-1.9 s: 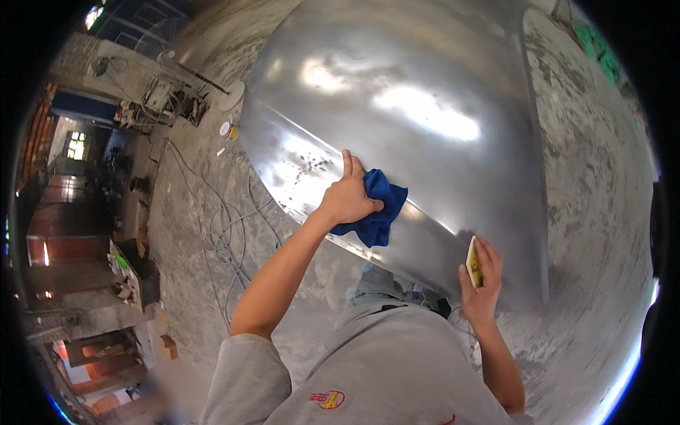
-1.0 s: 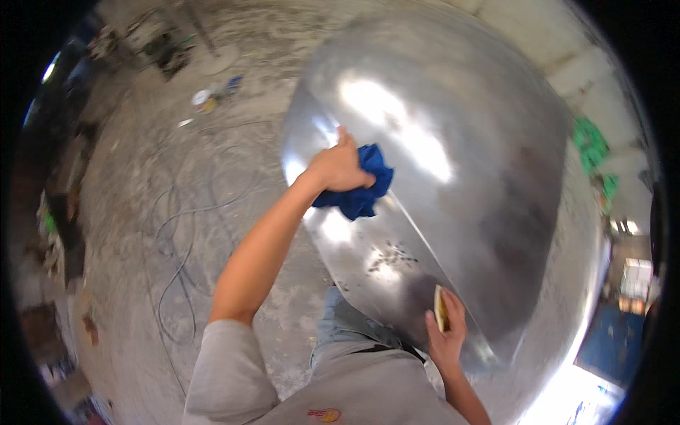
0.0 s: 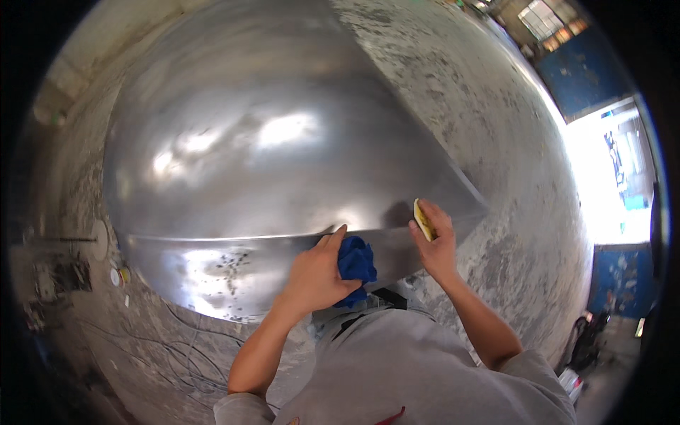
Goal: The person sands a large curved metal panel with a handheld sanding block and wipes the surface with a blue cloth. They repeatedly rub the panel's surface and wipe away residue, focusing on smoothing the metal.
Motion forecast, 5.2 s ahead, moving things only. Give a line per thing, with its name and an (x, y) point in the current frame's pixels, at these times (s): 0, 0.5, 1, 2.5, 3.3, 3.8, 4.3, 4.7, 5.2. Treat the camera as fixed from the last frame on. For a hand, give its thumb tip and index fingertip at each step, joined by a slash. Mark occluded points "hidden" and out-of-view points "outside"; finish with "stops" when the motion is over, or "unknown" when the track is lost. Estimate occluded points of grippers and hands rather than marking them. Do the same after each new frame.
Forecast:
blue cloth: (355, 268) (442, 267) (518, 245) (374, 146) (373, 42) (356, 32) (337, 35) (332, 41) (331, 46)
yellow sanding block: (424, 220) (525, 268) (524, 262) (385, 44) (309, 10) (308, 21) (299, 23) stops
left hand: (352, 283)/(342, 229) (449, 267)/(436, 237) (520, 256)/(516, 228) (366, 135)/(355, 160) (383, 39)/(351, 56) (363, 26)/(334, 45) (342, 28)/(314, 48) (329, 33)/(308, 56) (325, 39)/(306, 62)
right hand: (413, 227)/(420, 204) (523, 261)/(523, 258) (522, 258)/(519, 257) (387, 45)/(376, 48) (319, 16)/(298, 14) (319, 24)/(301, 23) (308, 25)/(293, 23) (305, 25)/(292, 24) (301, 27)/(289, 25)

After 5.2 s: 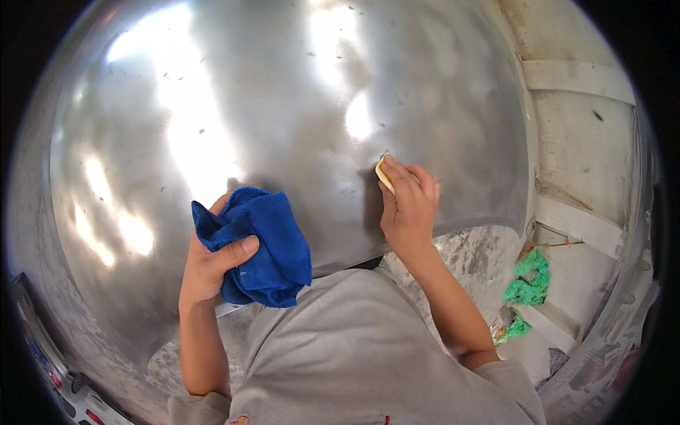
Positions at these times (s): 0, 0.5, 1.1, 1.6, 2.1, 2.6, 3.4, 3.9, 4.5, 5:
blue cloth: (257, 246) (261, 249) (262, 245) (264, 239) (283, 178) (302, 93) (264, 249) (330, 288) (298, 305) (287, 293)
yellow sanding block: (386, 173) (404, 168) (401, 157) (394, 158) (467, 167) (485, 175) (424, 194) (394, 188) (396, 175) (403, 172)
left hand: (256, 241)/(246, 194) (262, 240)/(256, 196) (265, 240)/(261, 199) (262, 237)/(258, 195) (311, 203)/(272, 156) (344, 121)/(339, 76) (276, 256)/(244, 232) (341, 301)/(316, 256) (288, 319)/(292, 261) (253, 285)/(276, 243)
right hand: (384, 180)/(384, 157) (389, 173)/(387, 151) (391, 173)/(389, 153) (384, 172)/(384, 153) (452, 169)/(460, 151) (477, 178)/(480, 159) (414, 213)/(414, 178) (390, 205)/(378, 180) (394, 189)/(384, 168) (401, 188)/(393, 167)

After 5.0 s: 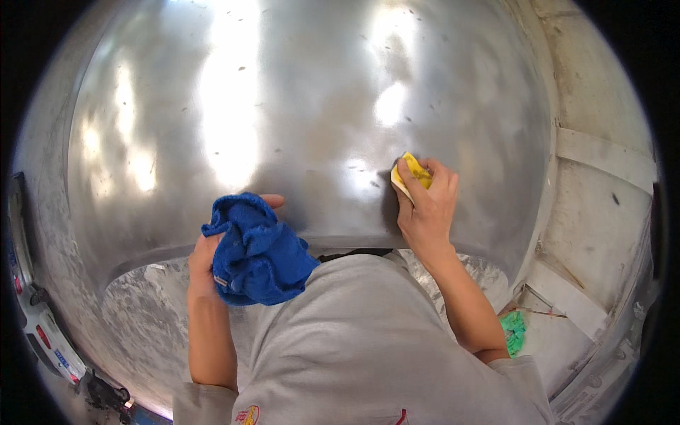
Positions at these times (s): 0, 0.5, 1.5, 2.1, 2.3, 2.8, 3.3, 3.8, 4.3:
blue cloth: (257, 251) (262, 248) (251, 258) (227, 270) (224, 264) (234, 260) (239, 255) stops
yellow sanding block: (410, 176) (407, 179) (432, 159) (357, 188) (357, 183) (363, 189) (366, 184) (361, 180) (352, 169)
left hand: (226, 227)/(264, 200) (215, 213)/(273, 199) (197, 225)/(250, 205) (179, 247)/(221, 220) (181, 250)/(221, 219) (191, 238)/(222, 218) (198, 235)/(224, 221) (196, 234)/(226, 215) (196, 231)/(221, 216)
right hand: (404, 192)/(402, 167) (400, 191)/(397, 166) (417, 168)/(427, 139) (355, 204)/(342, 169) (356, 196)/(335, 165) (360, 194)/(333, 167) (361, 193)/(339, 162) (344, 196)/(333, 165) (347, 188)/(337, 162)

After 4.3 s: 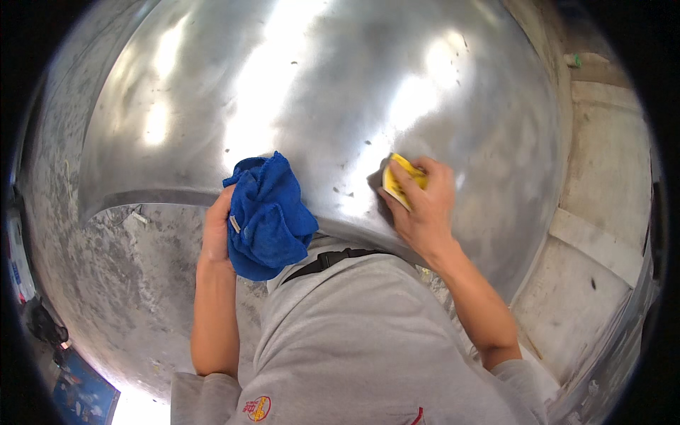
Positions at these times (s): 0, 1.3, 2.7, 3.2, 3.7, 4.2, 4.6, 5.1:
yellow sanding block: (403, 180) (411, 182) (393, 168) (393, 170) (390, 157) (399, 199) (398, 189) (400, 189)
left hand: (235, 181)/(264, 178) (251, 179)/(276, 181) (232, 178)/(266, 170) (238, 177)/(270, 171) (244, 172)/(268, 173) (241, 175)/(266, 172) stops
right hand: (391, 195)/(395, 168) (398, 191)/(393, 172) (389, 195)/(388, 172) (386, 195)/(384, 172) (385, 178)/(385, 157) (383, 215)/(387, 194) (386, 211)/(387, 188) (392, 214)/(392, 190)

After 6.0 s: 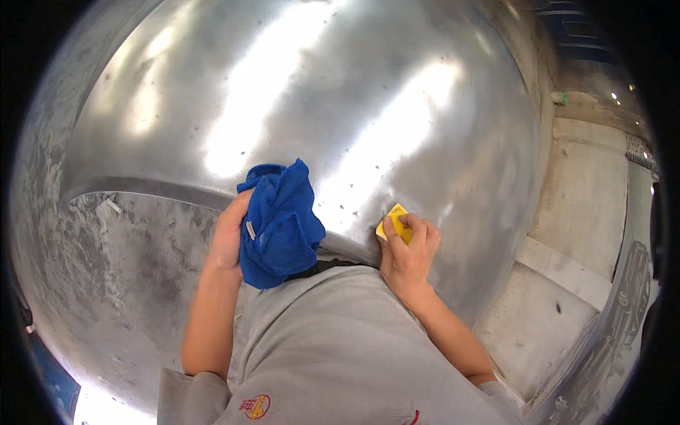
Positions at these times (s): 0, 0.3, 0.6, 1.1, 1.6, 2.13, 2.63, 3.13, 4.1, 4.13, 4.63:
yellow sanding block: (395, 225) (409, 226) (399, 218) (400, 222) (399, 217) (428, 193) (384, 222) (388, 226) (393, 247) stops
right hand: (385, 232)/(383, 211) (392, 238)/(396, 219) (385, 232)/(386, 218) (384, 227)/(385, 212) (384, 223)/(385, 209) (409, 211)/(414, 196) (374, 246)/(375, 230) (375, 246)/(376, 229) (377, 255)/(379, 237) (378, 255)/(379, 237) (374, 251)/(380, 235)

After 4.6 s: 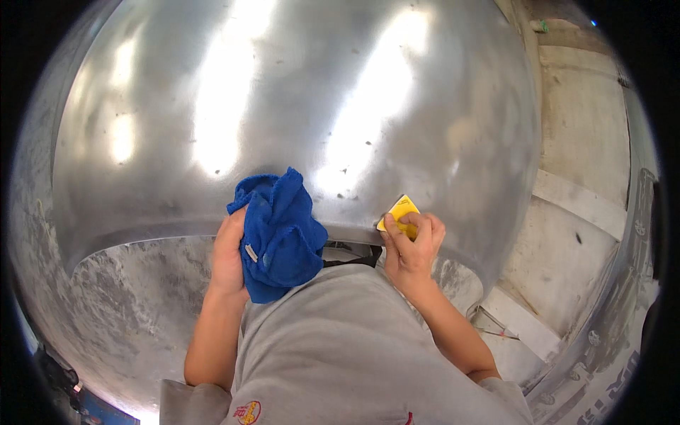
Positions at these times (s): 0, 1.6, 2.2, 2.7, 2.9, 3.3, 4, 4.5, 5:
blue cloth: (278, 235) (282, 229) (271, 225) (261, 225) (258, 226) (234, 281) (202, 257) (193, 240) (191, 250)
yellow sanding block: (398, 217) (400, 200) (408, 174) (400, 229) (389, 224) (362, 232) (358, 178) (320, 76) (323, 72)
left hand: (240, 203)/(269, 201) (247, 196)/(278, 193) (237, 189)/(264, 185) (224, 195)/(249, 186) (222, 198)/(249, 185) (200, 277)/(225, 224) (153, 253)/(188, 208) (152, 221)/(185, 194) (157, 230)/(191, 207)
right hand: (382, 225)/(383, 209) (385, 220)/(387, 208) (394, 197)/(398, 181) (390, 250)/(403, 191) (385, 242)/(393, 184) (361, 250)/(351, 188) (347, 196)/(346, 156) (309, 97)/(307, 73) (320, 97)/(312, 76)

